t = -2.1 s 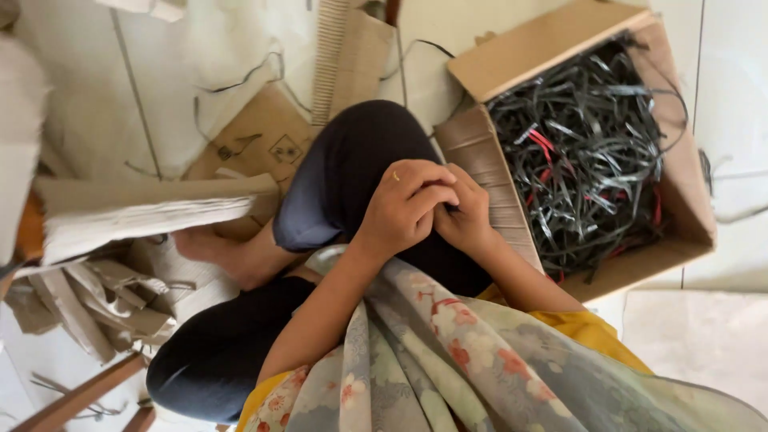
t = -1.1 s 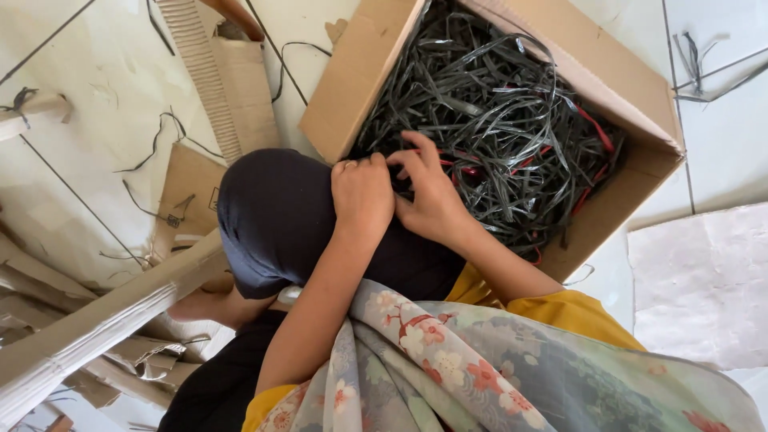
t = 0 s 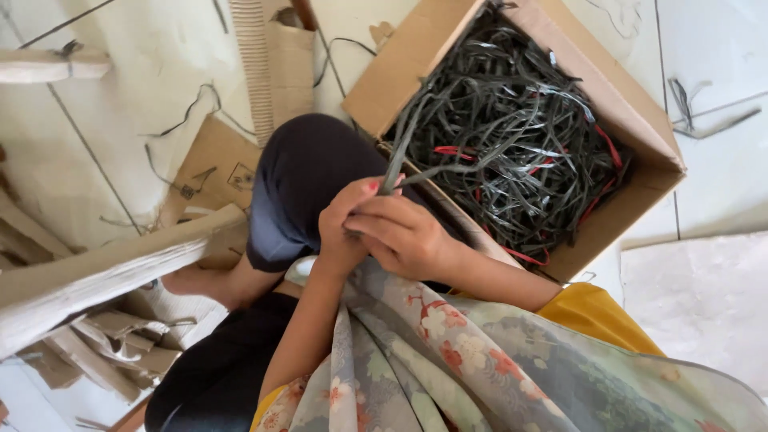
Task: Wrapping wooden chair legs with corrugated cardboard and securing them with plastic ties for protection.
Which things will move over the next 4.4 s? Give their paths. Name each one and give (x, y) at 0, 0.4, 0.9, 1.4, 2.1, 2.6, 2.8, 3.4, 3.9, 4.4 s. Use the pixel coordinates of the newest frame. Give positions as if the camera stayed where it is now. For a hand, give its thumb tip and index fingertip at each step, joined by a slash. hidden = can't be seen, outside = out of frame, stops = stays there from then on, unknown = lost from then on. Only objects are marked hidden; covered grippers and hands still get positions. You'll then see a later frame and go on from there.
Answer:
dark plastic tie strip: (396, 168) (279, 286) outside outside outside outside outside outside outside outside
left hand: (391, 209)/(374, 182) (298, 318)/(289, 304) outside outside outside outside outside outside outside outside
right hand: (358, 225)/(344, 218) (256, 391)/(239, 381) outside outside outside outside outside outside outside outside

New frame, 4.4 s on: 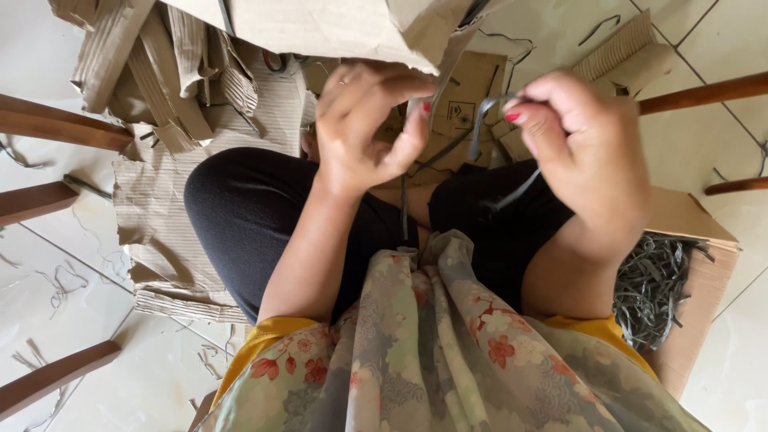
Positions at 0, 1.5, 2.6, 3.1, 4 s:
dark plastic tie strip: (492, 103) (535, 114) (350, 55) (340, 21) (371, 49)
left hand: (421, 95)/(427, 87) (412, 141)/(405, 133) (298, 14)/(311, 55) (314, 39)/(303, 27) outside
right hand: (509, 105)/(520, 105) (565, 110)/(576, 90) (343, 24)/outside outside (398, 5)/outside

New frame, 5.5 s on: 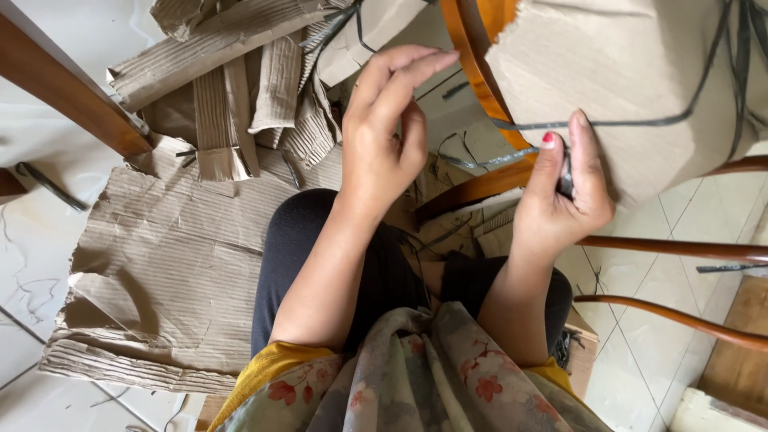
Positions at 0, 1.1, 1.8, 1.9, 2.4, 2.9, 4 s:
dark plastic tie strip: (528, 151) (605, 220) (527, 200) (527, 204) (536, 186) (542, 184) (552, 213)
left hand: (403, 112)/(450, 55) (470, 188)/(498, 181) (475, 155)/(480, 161) (474, 157)/(480, 157) (466, 170)/(457, 177) (463, 168)/(457, 162) (544, 193)/(560, 198)
right hand: (553, 137)/(585, 119) (608, 200)/(616, 197) (533, 172)/(545, 175) (530, 177)/(546, 179) (522, 187)/(558, 179) (507, 166)/(563, 180) (537, 231)/(564, 230)

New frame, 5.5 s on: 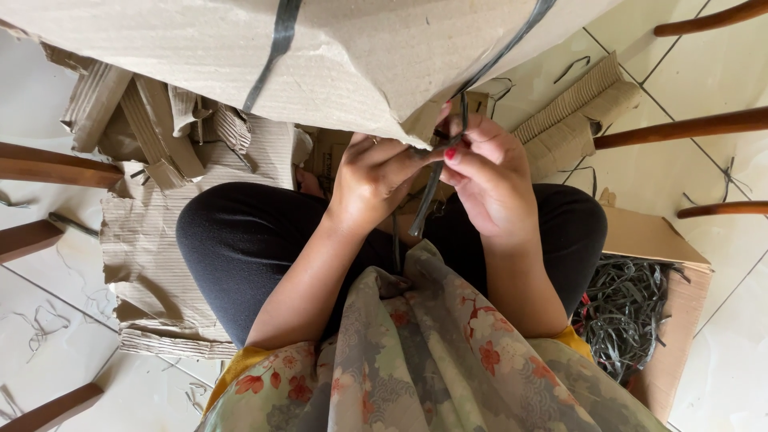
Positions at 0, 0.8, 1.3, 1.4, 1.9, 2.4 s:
dark plastic tie strip: (442, 156) (447, 133) (438, 171) (446, 172) (467, 124) (458, 124)
cardboard-wrapped wooden chair: (360, 60) (360, 60) (370, 65) (378, 68) (399, 68) (398, 63)
left hand: (424, 149)/(430, 161) (398, 136)/(399, 141) (390, 114)/(405, 124) (389, 114)/(402, 120) (394, 115)/(398, 110) (412, 115)/(395, 105)
right hand: (452, 152)/(446, 138) (469, 124)/(459, 135) (431, 170)/(435, 184) (436, 168)/(444, 180) (459, 114)/(470, 137) (451, 111)/(459, 132)

